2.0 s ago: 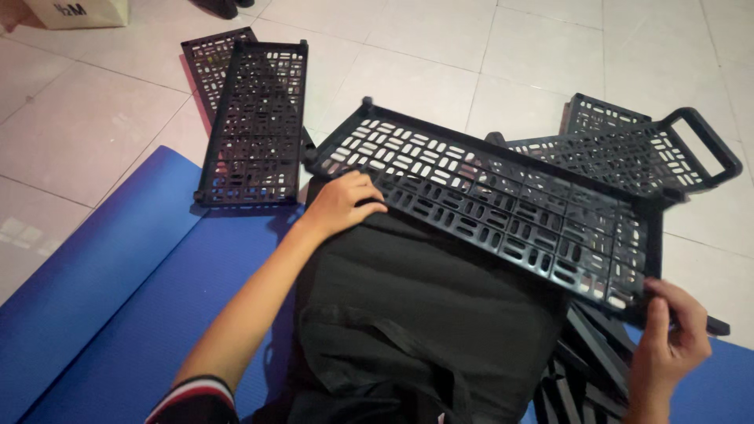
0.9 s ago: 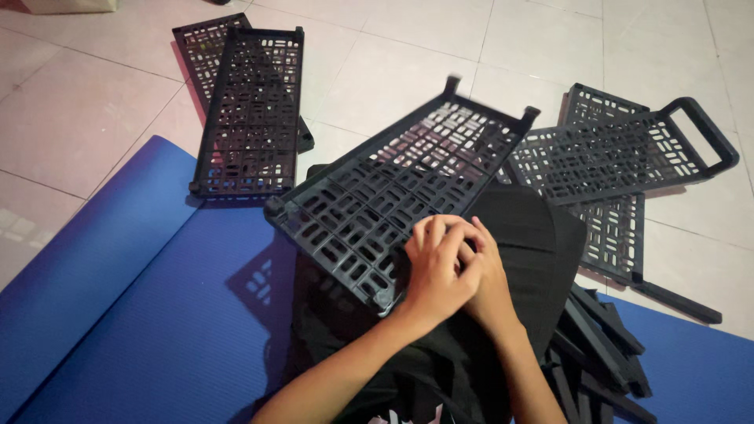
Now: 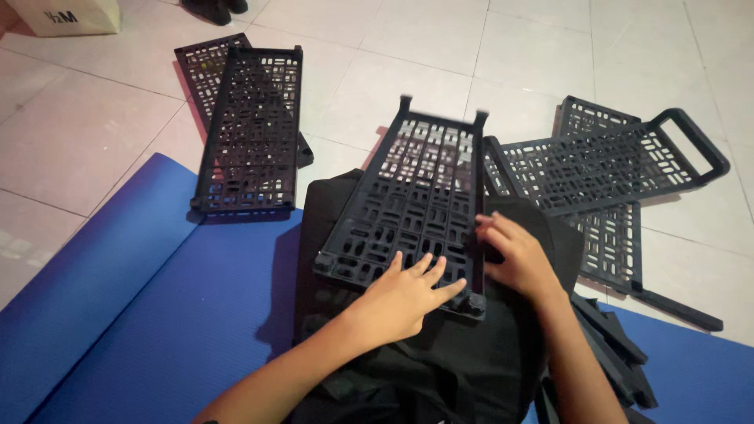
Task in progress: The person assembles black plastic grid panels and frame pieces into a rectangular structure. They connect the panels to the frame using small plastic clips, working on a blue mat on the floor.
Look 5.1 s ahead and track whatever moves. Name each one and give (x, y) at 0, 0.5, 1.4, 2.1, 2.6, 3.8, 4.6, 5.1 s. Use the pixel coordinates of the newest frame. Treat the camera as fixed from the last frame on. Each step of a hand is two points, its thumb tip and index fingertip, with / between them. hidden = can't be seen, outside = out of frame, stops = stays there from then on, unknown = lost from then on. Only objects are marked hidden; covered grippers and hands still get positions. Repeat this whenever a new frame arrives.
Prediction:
black plastic grid shelf panel: (415, 206) (427, 206) (455, 185) (456, 177) (455, 179) (442, 173) stops
short black plastic leg: hidden hidden hidden hidden (634, 376) (520, 245) (513, 257) (513, 256)
left hand: (421, 304)/(465, 279) (411, 294)/(455, 285) (514, 279)/(518, 236) (512, 279)/(517, 238) (509, 282)/(515, 239) (491, 272)/(490, 247) (487, 269)/(489, 259) (486, 272)/(490, 259)
right hand: (485, 259)/(482, 235) (481, 257)/(486, 250) (664, 313)/(672, 314) (599, 342)/(614, 321) (632, 334)/(636, 340) (506, 260)/(525, 231) (510, 272)/(512, 247) (511, 266)/(519, 246)

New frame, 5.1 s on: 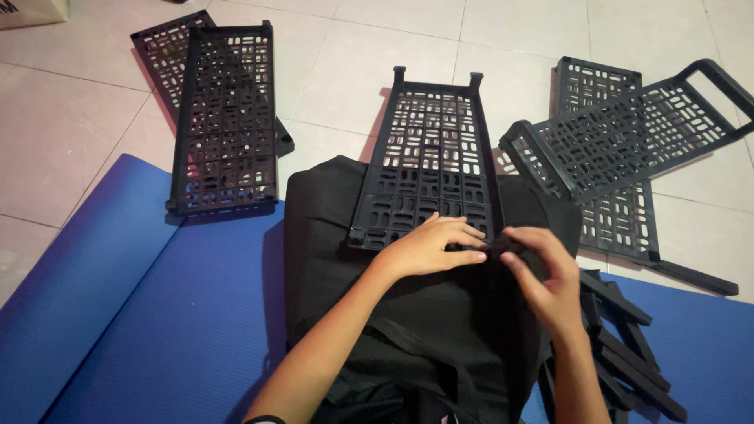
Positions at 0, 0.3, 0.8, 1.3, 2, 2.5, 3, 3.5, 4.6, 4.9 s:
black plastic grid shelf panel: (430, 165) (431, 165) (429, 168) (430, 166) (430, 163) (432, 153) (434, 155) (433, 159) (460, 157) (482, 168)
short black plastic leg: (507, 246) (553, 231) (529, 246) (517, 241) (495, 237) (497, 220) (503, 219) (504, 224) (536, 215) (565, 211)
left hand: (481, 263)/(484, 249) (483, 264)/(493, 245) (481, 259)/(491, 245) (481, 259)/(490, 246) (475, 269)/(504, 214) (468, 252)/(503, 217) (477, 241)/(510, 217) (479, 262)/(509, 229) (539, 234)/(521, 212) (564, 239)/(547, 211)
right hand: (506, 256)/(512, 235) (544, 241)/(559, 210) (525, 257)/(538, 226) (512, 258)/(525, 235) (491, 269)/(507, 231) (496, 256)/(513, 221) (504, 250)/(516, 218) (503, 254)/(516, 223) (702, 266)/(729, 258) (649, 307)/(654, 288)

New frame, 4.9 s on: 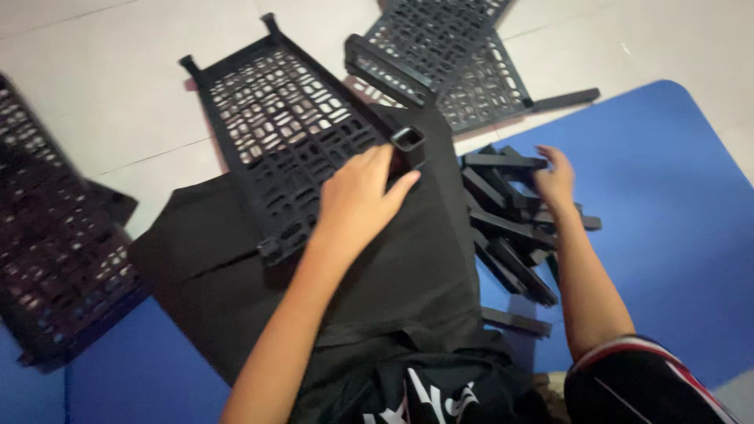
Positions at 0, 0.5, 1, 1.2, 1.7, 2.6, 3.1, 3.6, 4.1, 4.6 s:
black plastic grid shelf panel: (300, 141) (289, 136) (256, 146) (249, 159) (257, 146) (252, 153) (248, 153) (246, 144) (226, 142) (222, 172)
short black plastic leg: (406, 144) (400, 138) (386, 155) (379, 173) (382, 147) (377, 151) (372, 148) (372, 136) (365, 133) (364, 159)
short black plastic leg: hidden (499, 143) (504, 152) (380, 221) (248, 233) (244, 239) (248, 243) (235, 215) (221, 210) (201, 244)
left hand: (416, 174)/(392, 151) (269, 228)/(264, 199) (284, 246)/(264, 240) (271, 257)/(256, 245) (261, 250)/(244, 240) (269, 278)/(225, 234) (256, 263)/(226, 234) (241, 243)/(216, 210) (244, 243)/(201, 206) (171, 256)/(184, 224)
right hand: (542, 168)/(539, 149) (489, 144)/(500, 134) (522, 139)/(517, 143) (385, 230)/(393, 230) (256, 244)/(238, 223) (268, 258)/(232, 244) (279, 257)/(236, 230) (271, 237)/(237, 200) (249, 233)/(220, 194) (228, 274)/(188, 224)

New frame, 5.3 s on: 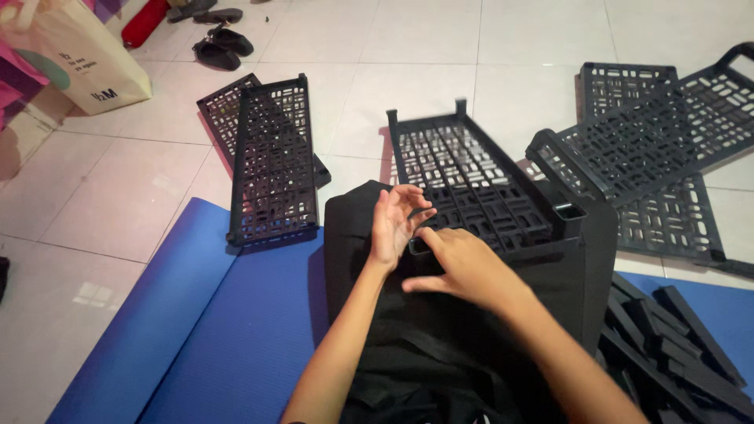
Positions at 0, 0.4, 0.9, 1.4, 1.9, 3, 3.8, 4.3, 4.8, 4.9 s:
black plastic grid shelf panel: (465, 188) (461, 183) (451, 181) (452, 184) (443, 168) (388, 167) (461, 156) (449, 150) stops
short black plastic leg: (569, 219) (569, 224) (567, 219) (577, 210) (533, 164) hidden hidden hidden hidden hidden
short black plastic leg: (421, 250) (424, 260) (429, 263) hidden hidden hidden hidden hidden hidden hidden
long black square tube: hidden hidden hidden hidden hidden hidden hidden hidden (741, 413) outside
left hand: (383, 190)/(419, 193) (386, 204)/(421, 206) (407, 214)/(434, 226) (486, 269)/(473, 209) (495, 208)/(486, 200) (292, 116)/(308, 122) (396, 130)/(387, 117) outside (702, 419)/(702, 374) outside/(708, 377)
right hand: (410, 285)/(425, 237) (411, 284)/(427, 249) (421, 279)/(430, 247) (517, 232)/(541, 208) (573, 241)/(598, 228) (523, 170)/(531, 164) (602, 221)/(626, 206) (661, 336)/(658, 326) outside outside

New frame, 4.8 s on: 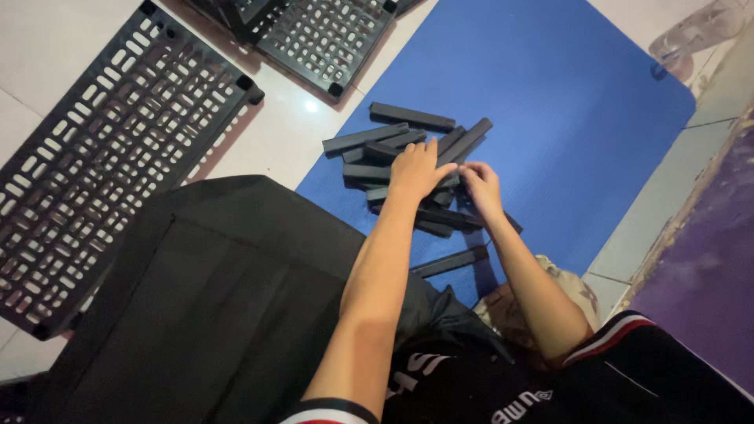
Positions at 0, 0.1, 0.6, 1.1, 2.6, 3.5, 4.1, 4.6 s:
long black square tube: hidden hidden hidden hidden outside outside (222, 14) (219, 59)
long black square tube: (464, 144) (470, 139) (478, 138) (495, 140) (48, 223) (35, 220) (28, 223) (27, 239)
long black square tube: hidden hidden hidden hidden (73, 263) (27, 269) outside (17, 287)
long black square tube: hidden hidden (459, 140) (474, 123) outside outside outside outside
left hand: (456, 171)/(433, 141) (465, 171)/(437, 139) (450, 175)/(457, 142) (475, 160)/(473, 138) (61, 242)/(36, 229) (70, 238)/outside (115, 264)/(40, 225) (76, 259)/(32, 247)
right hand: (463, 171)/(463, 168) (462, 176)/(460, 163) (466, 174)/(458, 162) (486, 169)/(473, 156) outside outside outside/(165, 1) (146, 53)/(162, 57)

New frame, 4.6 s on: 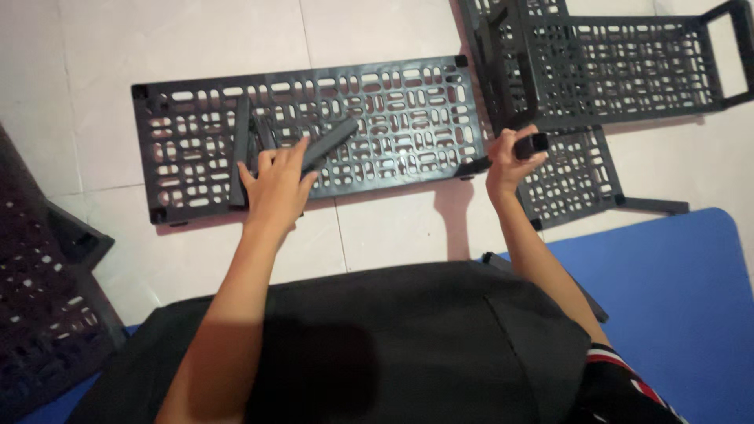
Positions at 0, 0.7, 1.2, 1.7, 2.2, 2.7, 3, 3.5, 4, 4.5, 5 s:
long black square tube: (504, 154) (502, 169) (496, 165) (490, 161) stops
long black square tube: (324, 145) (287, 72) (271, 70) (117, 87) (111, 95) (125, 110) (143, 114) (149, 118) (163, 162) (158, 153) (165, 150)
long black square tube: (267, 144) (267, 144) (267, 144) (292, 134) (292, 117) (291, 120) (290, 121) (290, 127) (279, 132) (205, 14) (204, 19)
left hand: (321, 181)/(309, 145) (288, 79)/(264, 57) (299, 117)/(297, 84) (139, 63)/(135, 60) (121, 53)/(114, 78) (144, 83)/(138, 113) (160, 90)/(159, 117) (167, 97)/(171, 117) (178, 139)/(178, 161) (175, 132)/(176, 155) (181, 129)/(175, 154)
right hand: (509, 132)/(515, 144) (498, 143)/(504, 153) (363, 83)/(364, 60) (293, 188)/(290, 158) (292, 187)/(289, 152) (292, 184)/(289, 150) (291, 183)/(287, 150) (303, 172)/(294, 157) (292, 122)/(298, 102) outside (203, 2)/outside

